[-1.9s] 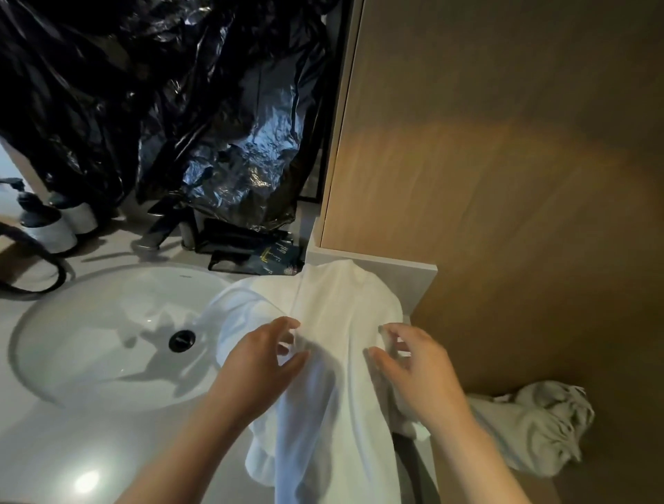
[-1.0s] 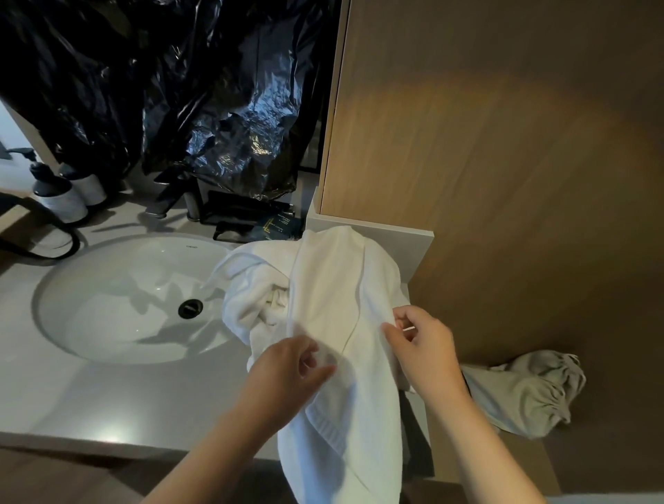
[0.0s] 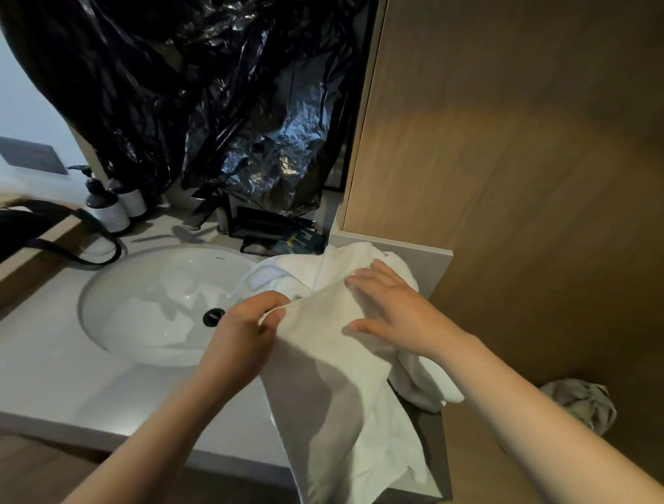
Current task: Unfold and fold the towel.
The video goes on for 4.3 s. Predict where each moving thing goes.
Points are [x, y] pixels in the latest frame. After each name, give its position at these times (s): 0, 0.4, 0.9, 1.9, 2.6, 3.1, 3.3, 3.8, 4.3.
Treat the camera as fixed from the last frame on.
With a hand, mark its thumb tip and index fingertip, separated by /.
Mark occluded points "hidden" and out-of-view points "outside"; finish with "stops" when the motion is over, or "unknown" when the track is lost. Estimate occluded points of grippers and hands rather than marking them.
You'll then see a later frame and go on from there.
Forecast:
white towel: [334, 369] [341, 351] [354, 284] [365, 317] [363, 310] [339, 278] [346, 267] [367, 141] [417, 176]
left hand: [278, 310]/[289, 317] [276, 264]/[288, 276] [273, 158]/[287, 165] [365, 241]/[362, 228] [341, 235]/[350, 201] [317, 169]/[324, 122] [322, 141]/[337, 90] outside [393, 26]/outside
right hand: [346, 324]/[344, 274] [391, 261]/[406, 275] [409, 122]/[412, 145] [446, 243]/[439, 241] [414, 275]/[417, 262] [398, 234]/[413, 218] [404, 187]/[400, 179] outside outside/[610, 18]

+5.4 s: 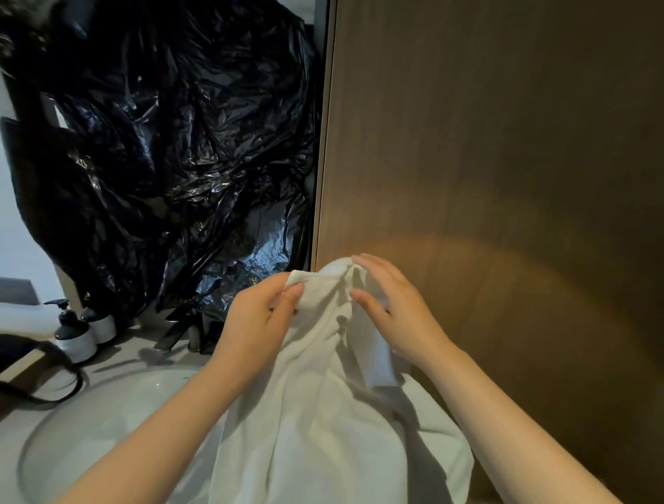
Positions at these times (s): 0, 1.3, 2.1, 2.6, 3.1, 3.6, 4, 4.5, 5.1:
white towel: [332, 405] [342, 366] [361, 398] [350, 360] [346, 371] [359, 387] [362, 393] [365, 391] [389, 413]
left hand: [298, 283]/[314, 286] [243, 227]/[241, 243] [351, 268]/[349, 281] [321, 201]/[324, 213] [300, 229]/[296, 236] [347, 275]/[343, 237] [355, 272]/[348, 290] [300, 254]/[303, 253] [404, 335]/[375, 301]
right hand: [353, 288]/[351, 255] [383, 237]/[384, 250] [365, 262]/[367, 270] [421, 226]/[437, 233] [399, 287]/[429, 291] [392, 270]/[396, 278] [382, 274]/[388, 282] [426, 280]/[437, 294] [414, 262]/[415, 273]

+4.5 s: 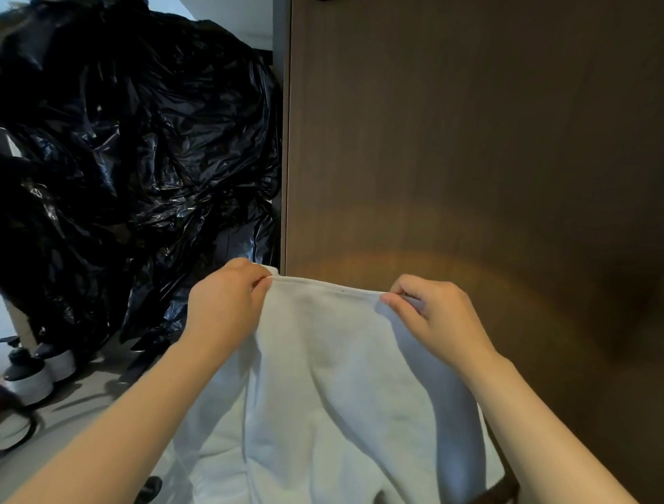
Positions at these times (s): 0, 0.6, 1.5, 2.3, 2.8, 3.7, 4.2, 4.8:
white towel: [332, 405] [353, 425] [327, 416] [358, 433] [349, 421] [370, 408] [340, 404] [354, 398]
left hand: [265, 276]/[269, 275] [362, 348]/[337, 317] [244, 281]/[228, 301] [353, 326]/[367, 297] [327, 305]/[330, 315] [391, 303]/[395, 270] [330, 262]/[331, 275] [320, 252]/[316, 269]
right hand: [384, 294]/[395, 307] [371, 278]/[373, 289] [391, 320]/[408, 339] [366, 317]/[365, 330] [389, 315]/[397, 329] [397, 249]/[401, 257] [394, 321]/[388, 322] [406, 293]/[409, 305]

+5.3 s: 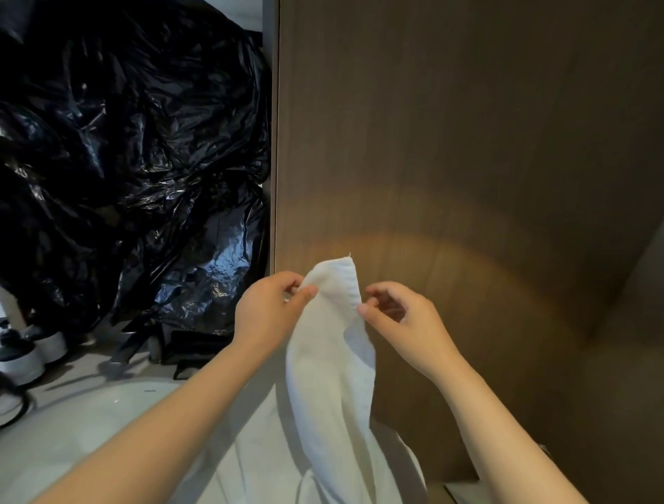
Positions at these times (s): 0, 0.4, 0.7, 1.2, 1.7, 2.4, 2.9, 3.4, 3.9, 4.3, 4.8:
white towel: [316, 410] [310, 423] [303, 444] [297, 450] [295, 454] [301, 458] [299, 444] [287, 397] [338, 354] [298, 410] [279, 425]
left hand: [313, 282]/[308, 292] [294, 345]/[285, 343] [248, 358]/[237, 378] [243, 356]/[247, 356] [265, 365]/[272, 364] [289, 387]/[284, 380] [263, 380]/[267, 370] [269, 303]/[273, 295] [295, 245]/[305, 248] [258, 301]/[270, 306] [267, 314]/[274, 322]
right hand: [360, 305]/[361, 292] [368, 300]/[362, 303] [362, 310]/[368, 275] [323, 348]/[315, 341] [307, 345]/[299, 341] [303, 354]/[294, 351] [298, 327]/[285, 325] [323, 250]/[326, 258] [371, 210]/[371, 224] [299, 304]/[296, 319] [291, 301]/[284, 317]

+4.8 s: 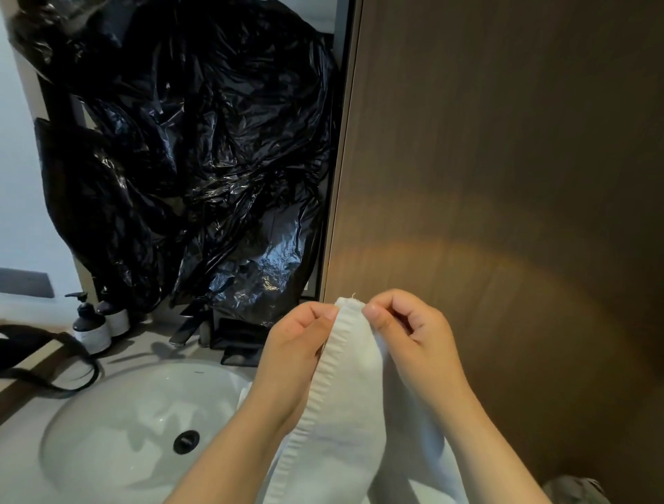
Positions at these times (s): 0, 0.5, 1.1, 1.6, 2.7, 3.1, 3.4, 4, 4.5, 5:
white towel: [353, 426] [358, 437] [349, 418] [342, 369] [353, 388] [387, 314] [392, 293] [396, 277] [380, 310] [382, 317]
left hand: [340, 315]/[348, 323] [345, 315]/[350, 316] [319, 294]/[328, 300] [307, 199]/[316, 206] [292, 232]/[298, 238] [273, 152]/[277, 155] [271, 131]/[276, 133] [273, 121]/[276, 125] [284, 165]/[287, 171] [296, 168]/[298, 172]
right hand: [366, 304]/[360, 319] [361, 308]/[362, 323] [360, 312]/[369, 342] [388, 296]/[419, 326] [446, 352]/[477, 378] [501, 216]/[507, 240] [524, 173]/[541, 218] [529, 144]/[549, 187] [496, 216]/[515, 241] [505, 231]/[520, 254]

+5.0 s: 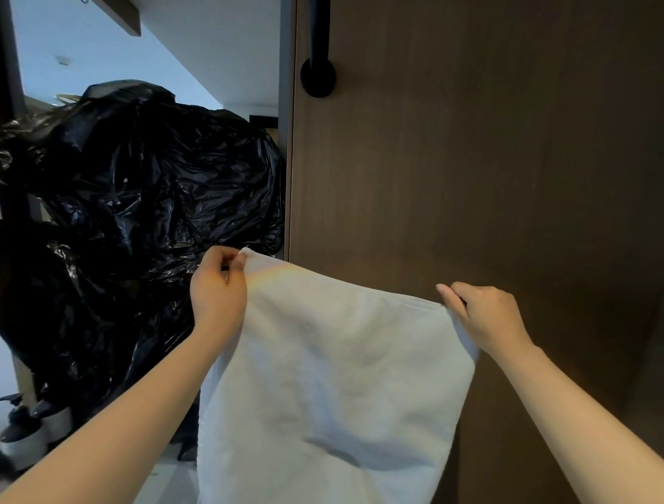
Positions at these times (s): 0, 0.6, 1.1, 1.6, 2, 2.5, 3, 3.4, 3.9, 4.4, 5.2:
white towel: [332, 390] [331, 422] [328, 456] [339, 479] [341, 460] [338, 389] [355, 458] [356, 483] outside outside outside
left hand: [239, 253]/[242, 255] [317, 277]/[325, 284] [307, 359]/[300, 350] [325, 407]/[293, 440] [289, 412]/[285, 432] [279, 267]/[279, 284] [300, 370]/[311, 378] [324, 386]/[335, 390] [343, 416]/[349, 410] [320, 458]/[319, 448] [313, 474]/[314, 468]
right hand: [438, 291]/[455, 311] [344, 290]/[335, 282] [334, 309]/[335, 325] [371, 305]/[368, 320] [394, 269]/[391, 285] [469, 202]/[458, 223] [450, 302]/[444, 315] [435, 330]/[439, 319] [352, 409]/[356, 416] [358, 419]/[359, 430] [363, 421]/[373, 437]

